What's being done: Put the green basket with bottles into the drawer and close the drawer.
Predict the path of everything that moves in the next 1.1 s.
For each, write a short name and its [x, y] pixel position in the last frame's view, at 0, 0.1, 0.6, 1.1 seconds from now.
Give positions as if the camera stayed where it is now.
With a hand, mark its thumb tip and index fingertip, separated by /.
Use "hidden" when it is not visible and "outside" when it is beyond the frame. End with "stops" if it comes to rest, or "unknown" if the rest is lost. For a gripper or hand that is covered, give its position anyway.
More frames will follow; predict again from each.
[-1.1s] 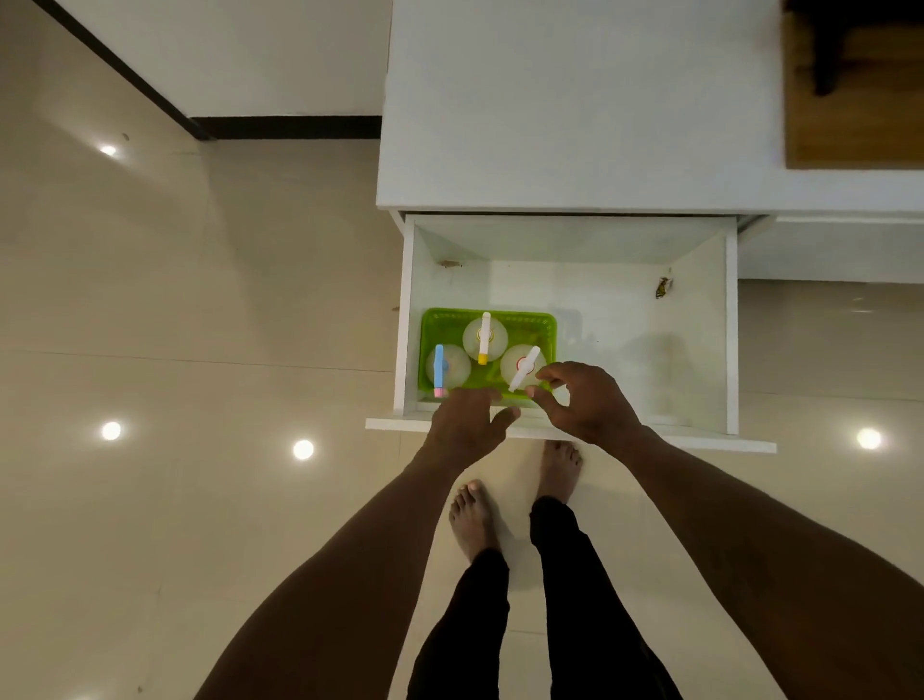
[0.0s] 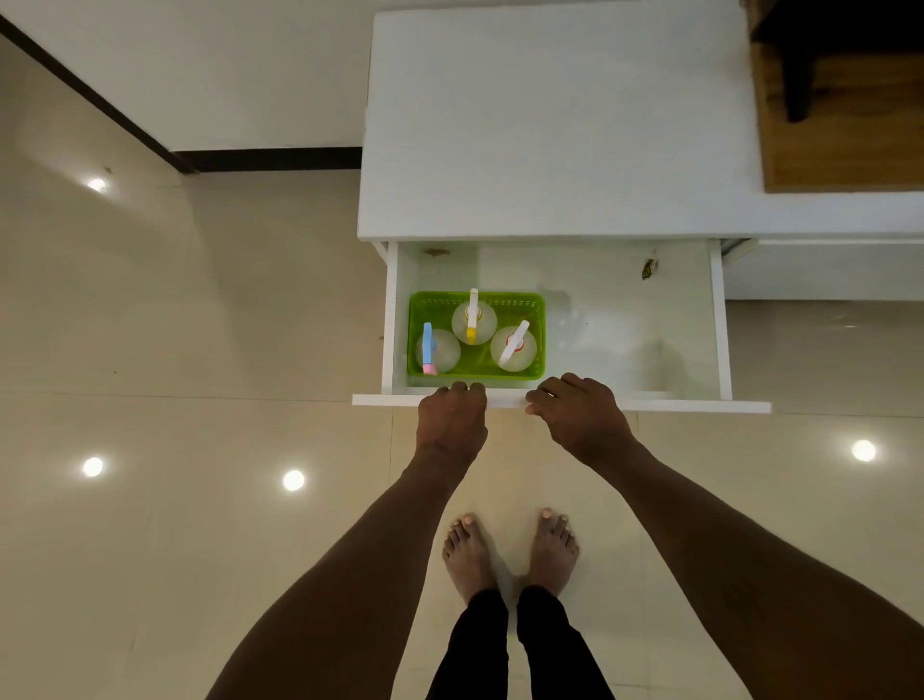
white drawer: [560, 329] [561, 318] [565, 287] [564, 255]
left hand: [465, 421]/[470, 413] [466, 408]/[470, 402] [474, 323]/[471, 324] [479, 261]/[493, 202]
right hand: [543, 406]/[539, 401] [555, 397]/[539, 391] [559, 338]/[541, 331] [554, 265]/[558, 199]

